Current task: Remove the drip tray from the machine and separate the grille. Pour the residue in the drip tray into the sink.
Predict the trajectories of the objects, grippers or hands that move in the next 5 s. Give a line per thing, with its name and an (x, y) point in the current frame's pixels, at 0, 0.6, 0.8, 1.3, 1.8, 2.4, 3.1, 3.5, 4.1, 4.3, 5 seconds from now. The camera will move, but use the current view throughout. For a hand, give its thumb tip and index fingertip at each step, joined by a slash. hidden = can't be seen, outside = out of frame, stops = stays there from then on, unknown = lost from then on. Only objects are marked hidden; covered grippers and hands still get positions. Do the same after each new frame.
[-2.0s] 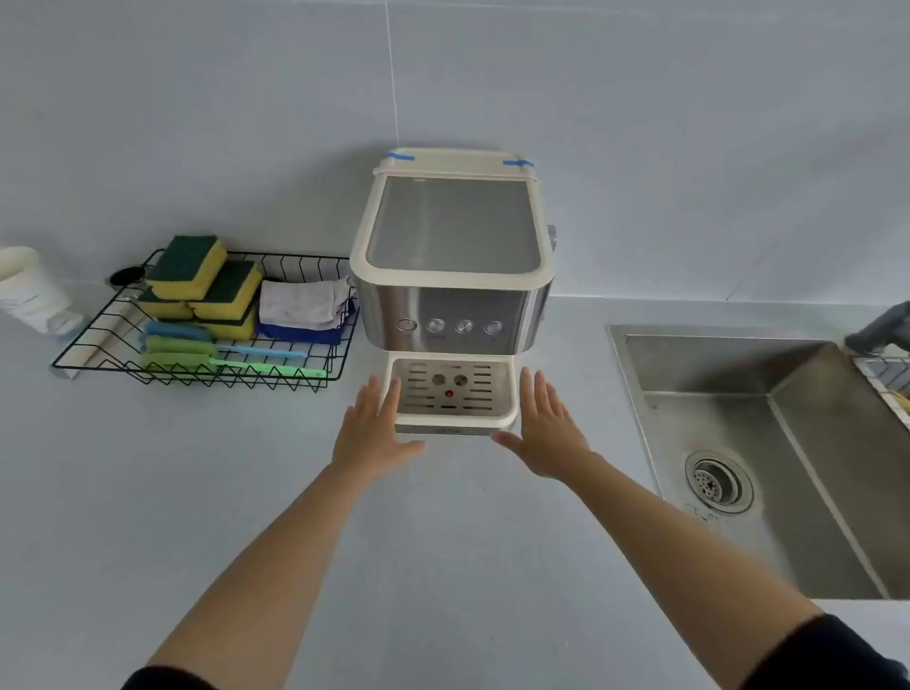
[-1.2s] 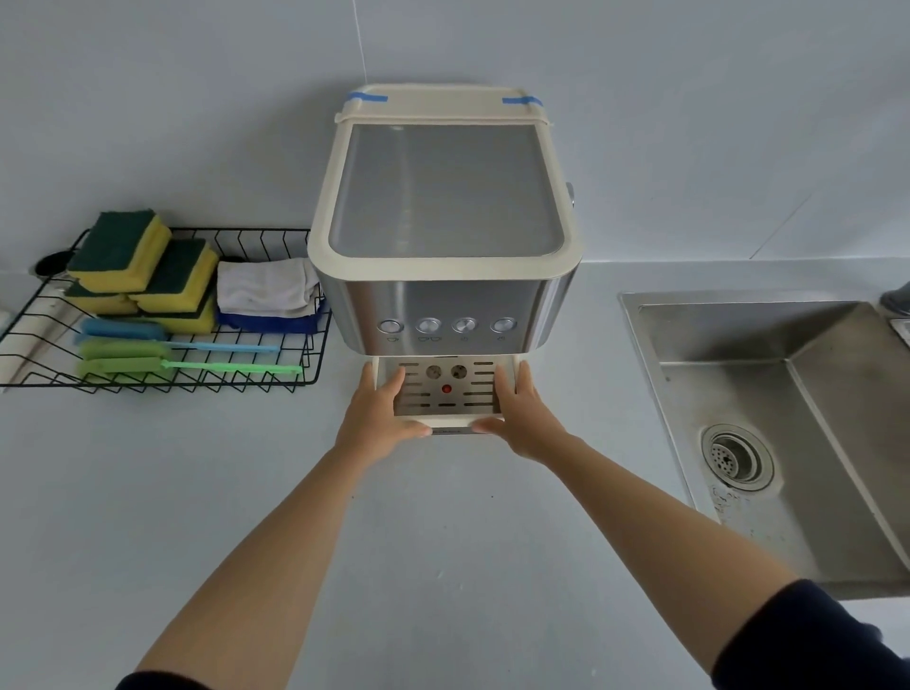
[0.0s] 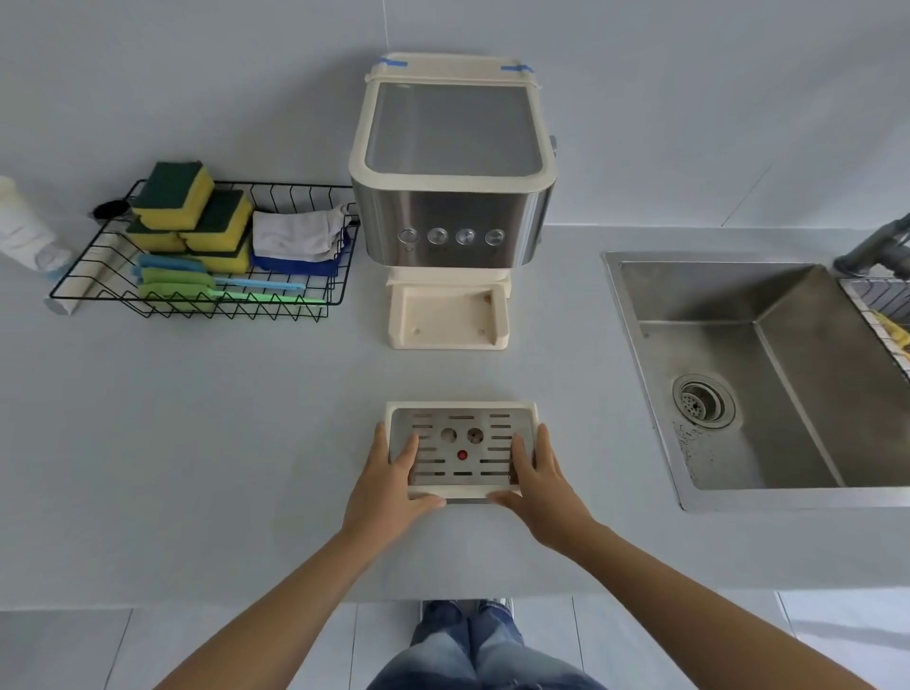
cream drip tray with red float: (462, 451) (463, 461) (464, 467) (464, 467) (464, 467) (464, 467) (464, 467) (464, 467) (460, 462) (461, 463) (520, 407)
slotted metal grille: (462, 447) (462, 459) (463, 458) (463, 458) (507, 405) (573, 377) (569, 380) (570, 371) stops
left hand: (445, 492)/(411, 423) (441, 497)/(420, 428) (453, 492)/(453, 431) (452, 494)/(450, 446) (500, 438)/(497, 396) (566, 402)/(555, 370) (559, 397)/(554, 360) (495, 402)/(484, 342) (435, 521)/(413, 414) (432, 521)/(408, 412) (481, 447)/(466, 339)
right hand: (490, 487)/(515, 420) (490, 493)/(501, 428) (482, 499)/(475, 433) (477, 500)/(471, 447) (525, 445)/(522, 399) (588, 412)/(584, 375) (578, 409)/(578, 351) (536, 441)/(548, 357) (496, 519)/(533, 407) (496, 517)/(536, 406) (547, 464)/(597, 363)

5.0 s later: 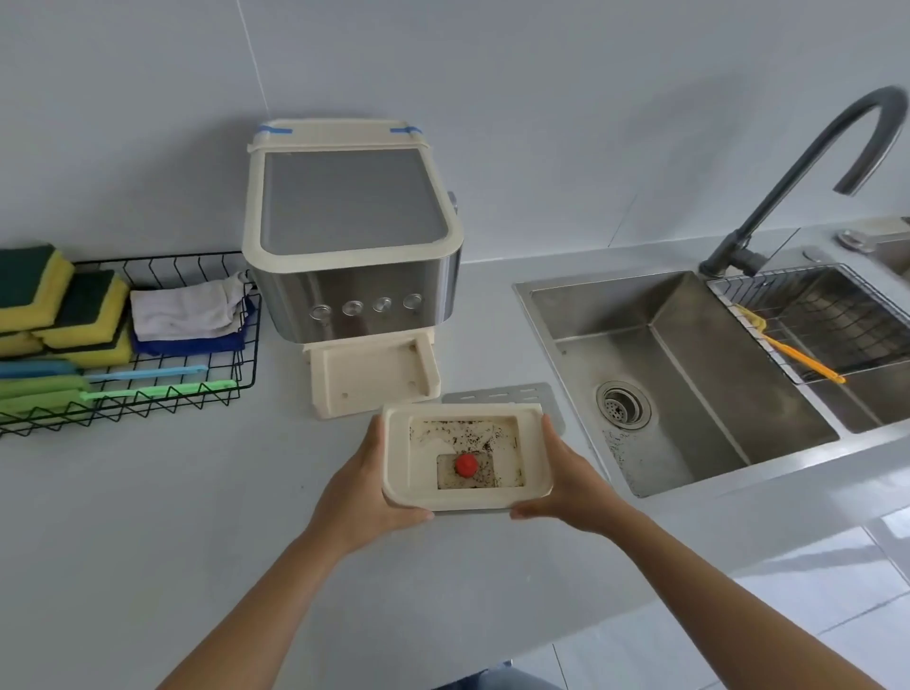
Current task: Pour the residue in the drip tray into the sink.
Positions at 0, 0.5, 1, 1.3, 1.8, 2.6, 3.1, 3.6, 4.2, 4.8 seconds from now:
cream drip tray with red float: (465, 457) (559, 395) (664, 342) (671, 329) (662, 328) (647, 324) (649, 321) (641, 340) (654, 349) (659, 382)
left hand: (434, 515)/(400, 403) (546, 435)/(510, 341) (690, 374)/(654, 296) (709, 352)/(664, 277) (692, 346)/(662, 280) (669, 328)/(636, 273) (669, 298)/(619, 265) (665, 296)/(607, 310) (679, 309)/(649, 336) (679, 338)/(656, 362)
right hand: (503, 515)/(531, 401) (607, 440)/(615, 350) (728, 372)/(727, 293) (744, 359)/(724, 294) (736, 354)/(711, 305) (725, 342)/(693, 307) (722, 325)/(698, 326) (697, 325)/(709, 346) (709, 324)/(715, 354) (711, 349)/(720, 379)

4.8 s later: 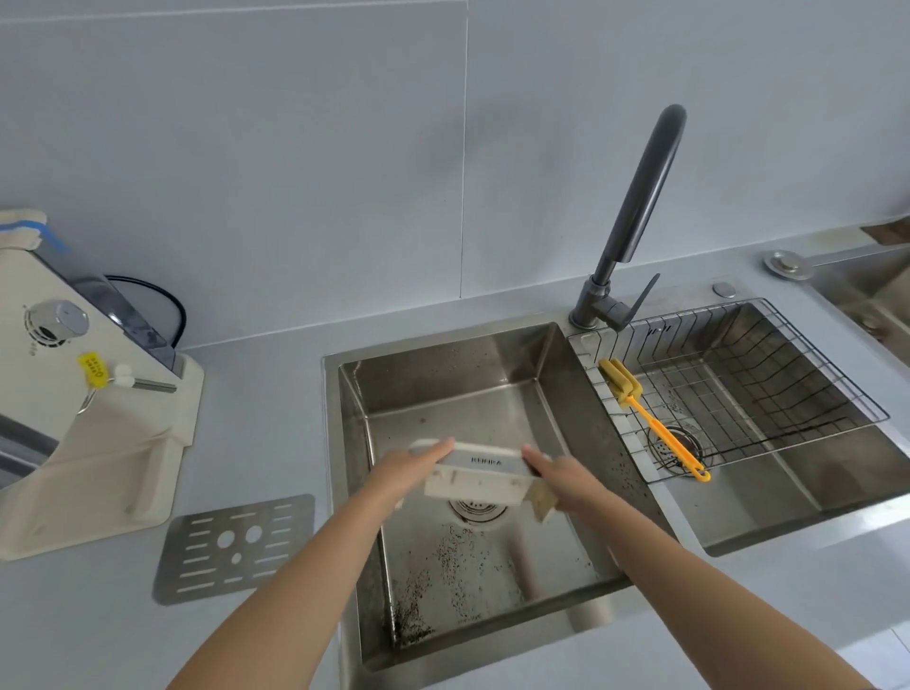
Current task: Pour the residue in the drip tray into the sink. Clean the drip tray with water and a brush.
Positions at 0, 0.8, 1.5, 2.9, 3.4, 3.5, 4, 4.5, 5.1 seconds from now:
cream drip tray with red float: (481, 475) (469, 440) (499, 396) (538, 361) (546, 362) (547, 363) (546, 369) (545, 383) (538, 398)
yellow sponge brush with orange handle: (648, 417) (648, 417) (648, 417) (648, 417) (648, 417) (648, 417) (648, 417) (648, 417) (661, 395)
left hand: (456, 440)/(445, 464) (443, 425)/(417, 416) (447, 383)/(414, 381) (475, 352)/(480, 357) (484, 350)/(490, 357) (485, 352)/(491, 358) (486, 359)/(490, 363) (486, 372)/(485, 377) (478, 386)/(477, 388)
right hand: (518, 444)/(526, 485) (532, 406)/(528, 437) (564, 377)/(549, 384) (645, 285)/(638, 285) unknown

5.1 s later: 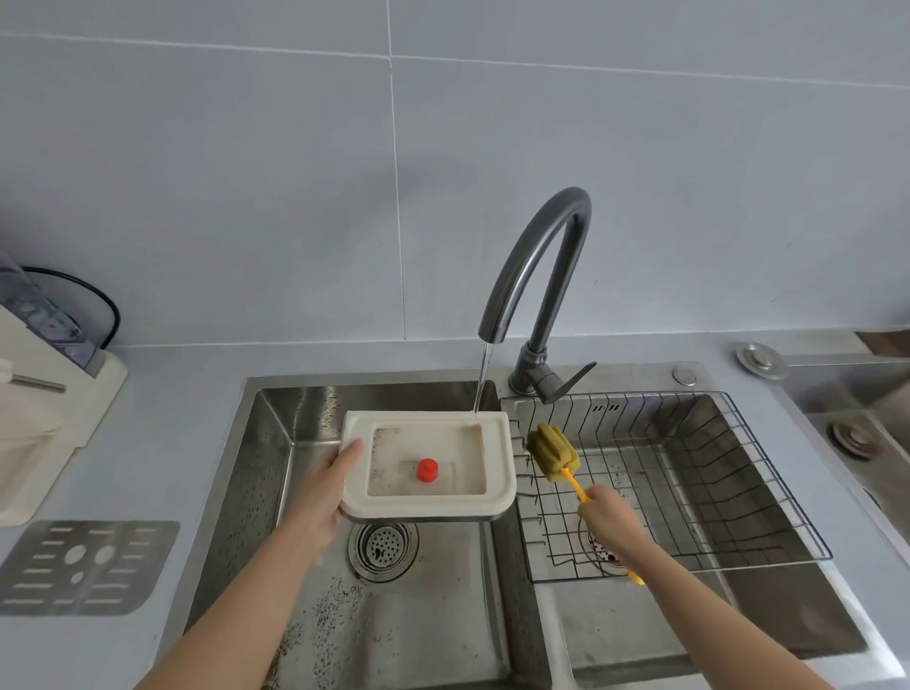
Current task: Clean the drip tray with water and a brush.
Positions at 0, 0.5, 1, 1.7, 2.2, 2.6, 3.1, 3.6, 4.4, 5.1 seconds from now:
cream drip tray with red float: (428, 465) (431, 451) (432, 444) (482, 450) (491, 444) (502, 445) (497, 444) (459, 435) (488, 444) (458, 412)
yellow sponge brush with orange handle: (574, 484) (549, 448) (535, 496) (534, 444) (507, 448) (522, 450) (499, 462) (493, 463) (508, 425) (541, 431)
left hand: (363, 441)/(367, 443) (364, 429)/(368, 430) (369, 425)/(371, 422) (418, 429)/(428, 428) (422, 413)/(432, 407) (439, 412)/(446, 407) (439, 402)/(445, 395) (401, 400)/(400, 391) (427, 397)/(437, 397) (395, 380)/(396, 372)
right hand: (587, 507)/(579, 512) (568, 488)/(550, 434) (564, 539)/(542, 483) (559, 484)/(544, 428) (543, 486)/(518, 433) (567, 490)/(534, 435) (540, 486)/(501, 447) (558, 470)/(491, 437) (573, 433)/(508, 398) (604, 459)/(548, 408)

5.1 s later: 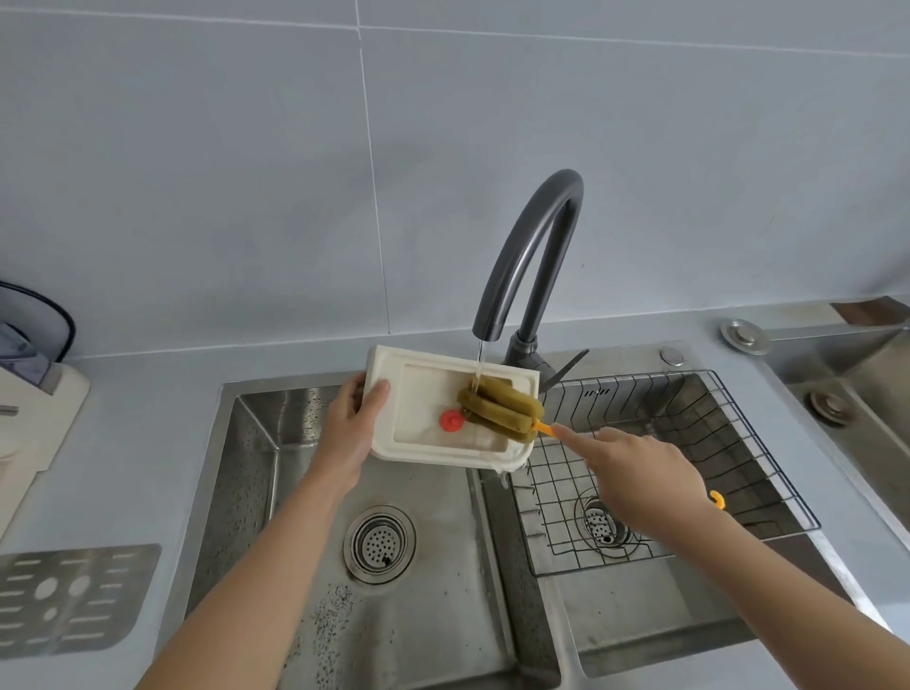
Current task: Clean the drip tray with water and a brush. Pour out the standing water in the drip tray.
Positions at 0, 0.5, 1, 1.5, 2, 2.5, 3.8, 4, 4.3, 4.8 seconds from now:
cream drip tray with red float: (452, 410) (418, 410) (420, 405) (402, 400) (433, 415) (437, 422) (434, 422) (434, 420) (426, 421) (411, 431)
yellow sponge brush with orange handle: (542, 428) (514, 460) (507, 455) (570, 460) (604, 472) (565, 497) (580, 520) stops
left hand: (385, 381)/(384, 372) (355, 382)/(348, 368) (364, 380)/(355, 364) (348, 379)/(339, 369) (354, 393)/(359, 402) (361, 401)/(365, 404) (357, 402)/(367, 408) (356, 401)/(366, 407) (347, 399)/(357, 403) (320, 406)/(331, 407)
right hand: (605, 452)/(545, 402) (580, 462)/(513, 426) (559, 457)/(507, 417) (625, 464)/(562, 425) (610, 497)/(597, 461) (557, 516)/(562, 508) (527, 351)/(552, 354) (527, 355)/(556, 353) (483, 418)/(515, 367) (453, 498)/(468, 390)

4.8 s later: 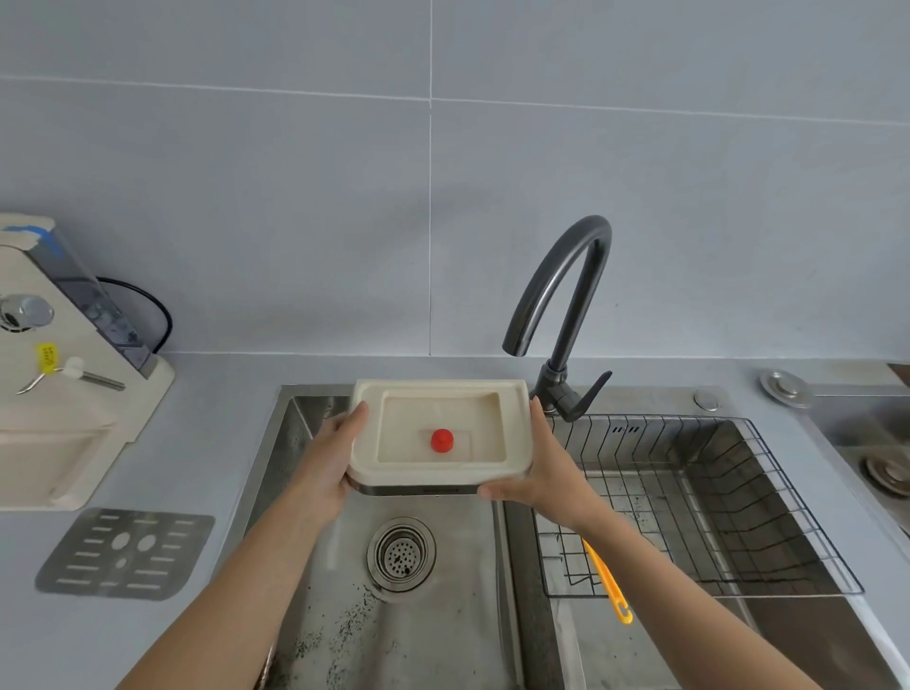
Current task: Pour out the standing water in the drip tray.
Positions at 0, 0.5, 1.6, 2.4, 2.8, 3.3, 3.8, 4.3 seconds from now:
cream drip tray with red float: (441, 434) (427, 439) (398, 493) (412, 445) (419, 517) (416, 500) (425, 536) (396, 464)
left hand: (365, 404)/(374, 408) (390, 487)/(377, 407) (365, 460)/(350, 455) (363, 405)/(335, 434) (385, 472)/(377, 510) (378, 460)/(375, 492) (386, 493)/(361, 518) (312, 428)/(332, 473)
right hand: (473, 493)/(495, 402) (461, 498)/(478, 410) (433, 494)/(445, 532) (456, 414)/(478, 471) (451, 477)/(473, 522) (452, 458)/(478, 503) (460, 491)/(484, 536) (430, 434)/(461, 451)

